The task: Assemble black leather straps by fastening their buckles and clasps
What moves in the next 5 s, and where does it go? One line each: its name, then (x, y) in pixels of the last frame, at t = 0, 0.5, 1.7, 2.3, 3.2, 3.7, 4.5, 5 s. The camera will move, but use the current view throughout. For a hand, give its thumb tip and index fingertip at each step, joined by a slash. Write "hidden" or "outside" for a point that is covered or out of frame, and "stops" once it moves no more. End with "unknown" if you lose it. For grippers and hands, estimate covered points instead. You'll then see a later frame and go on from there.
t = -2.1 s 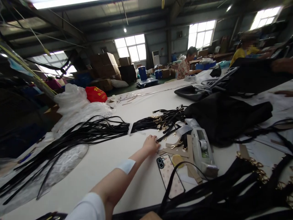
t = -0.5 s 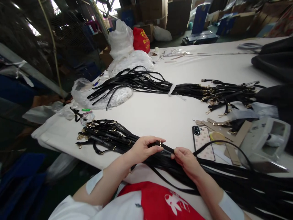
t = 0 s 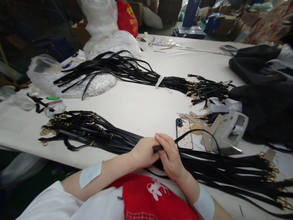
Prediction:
short black buckle strap: (144, 142) (156, 143) (158, 144) (159, 147) (157, 148) (144, 143) (136, 145) (144, 144)
long black leather strap: (183, 136) (186, 139) (190, 143) (186, 134) (179, 137) (182, 142) (181, 144) (188, 141)
left hand: (164, 151)/(164, 151) (161, 143)/(167, 143) (164, 148)/(165, 144) (167, 152)/(168, 148) (163, 134)/(169, 135) (155, 152)/(162, 145) (143, 152)/(145, 148) unknown
right hand: (161, 151)/(159, 136) (176, 139)/(173, 139) (186, 141)/(184, 132) (170, 144)/(169, 153) (167, 148)/(170, 148) (164, 149)/(155, 139) (156, 154)/(146, 148) (151, 152)/(150, 146)

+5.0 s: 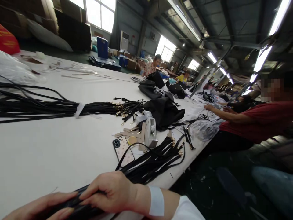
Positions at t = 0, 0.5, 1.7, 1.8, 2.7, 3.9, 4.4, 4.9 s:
short black buckle strap: (64, 205) (67, 210) outside outside hidden hidden hidden hidden
long black leather strap: (123, 158) (119, 160) (102, 179) (103, 176) (100, 185) hidden hidden hidden
long black leather strap: hidden hidden hidden hidden hidden (91, 114) (88, 118) (54, 172)
right hand: (80, 205)/(77, 199) (84, 203)/(81, 201) (88, 208)/(105, 214) (84, 212)/(100, 219) (112, 187)/(111, 183) (101, 119)/(100, 116) (102, 124)/(104, 123) (84, 209)/(86, 214)

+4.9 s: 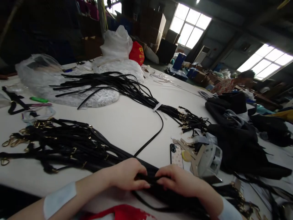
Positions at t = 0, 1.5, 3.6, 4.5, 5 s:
long black leather strap: (149, 141) (155, 168) (180, 167) (158, 160) (159, 162)
short black buckle strap: hidden hidden (164, 103) (123, 171) (128, 173)
left hand: (148, 183)/(146, 181) (121, 162)/(110, 163) (161, 100)/(158, 99) (135, 134)/(136, 143) (136, 134)/(138, 143)
right hand: (159, 181)/(157, 185) (242, 196)/(255, 206) (150, 174)/(147, 179) (165, 167)/(163, 170) (162, 166)/(156, 170)

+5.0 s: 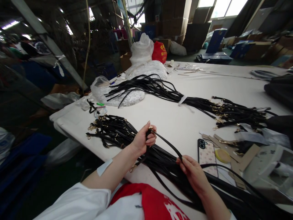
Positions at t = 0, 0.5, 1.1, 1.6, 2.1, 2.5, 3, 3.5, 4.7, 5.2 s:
long black leather strap: (176, 151) (175, 157) (214, 165) (213, 163) (214, 165) (218, 172) (208, 168) (211, 161) (203, 165) (198, 164)
short black buckle strap: (146, 153) (159, 150) (183, 156) (181, 154) (183, 157) (185, 159) (181, 160) (183, 161) (186, 162) (172, 171)
left hand: (152, 122)/(155, 130) (176, 145)/(171, 146) (184, 159)/(193, 163) (186, 156)/(191, 155) (187, 159)/(194, 157) (189, 163)/(194, 159) (189, 167)/(187, 162) (193, 168)/(195, 163) (197, 165)/(200, 164) (198, 163)/(186, 166)
right hand: (182, 158)/(177, 161) (179, 159)/(175, 164) (202, 160)/(191, 155) (204, 159)/(192, 155) (200, 159)/(190, 154) (200, 164)/(192, 158) (255, 174)/(214, 155) (198, 163)/(201, 178) (195, 166)/(195, 160) (191, 167)/(191, 165)

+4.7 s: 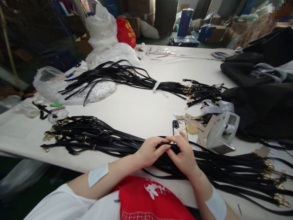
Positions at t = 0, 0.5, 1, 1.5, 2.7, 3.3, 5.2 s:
long black leather strap: (173, 144) (169, 144) (164, 144) (159, 144) (164, 137) (164, 137) (153, 142)
short black buckle strap: (159, 145) (147, 159) (142, 143) (143, 140) (150, 145) (150, 148) (75, 116)
left hand: (169, 146)/(171, 144) (168, 144)/(160, 149) (151, 134)/(144, 139) (155, 143)/(150, 143) (159, 152)/(159, 147) (161, 154)/(160, 149) (89, 114)/(86, 113)
right hand: (168, 147)/(167, 141) (164, 149)/(164, 147) (167, 148)/(167, 146) (164, 151)/(157, 141) (166, 152)/(159, 148) (165, 153)/(159, 148) (162, 152)/(157, 147)

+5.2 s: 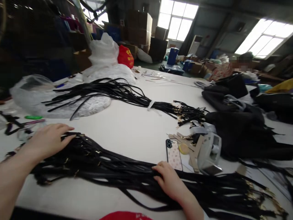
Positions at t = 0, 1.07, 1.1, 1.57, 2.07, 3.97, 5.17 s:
long black leather strap: hidden (158, 114) (156, 118) (133, 137) (155, 170) hidden hidden
short black buckle strap: hidden hidden hidden hidden hidden (167, 131) (127, 133)
left hand: (81, 133)/(77, 131) (126, 154)/(129, 146) (127, 154)/(130, 145) (138, 175)/(131, 181) (113, 170)/(100, 174) (152, 130)/(153, 131) (165, 131)/(163, 130)
right hand: (157, 176)/(152, 170) (167, 129)/(169, 129) (166, 133)/(168, 134) (210, 181)/(216, 191) (252, 170)/(257, 175) unknown

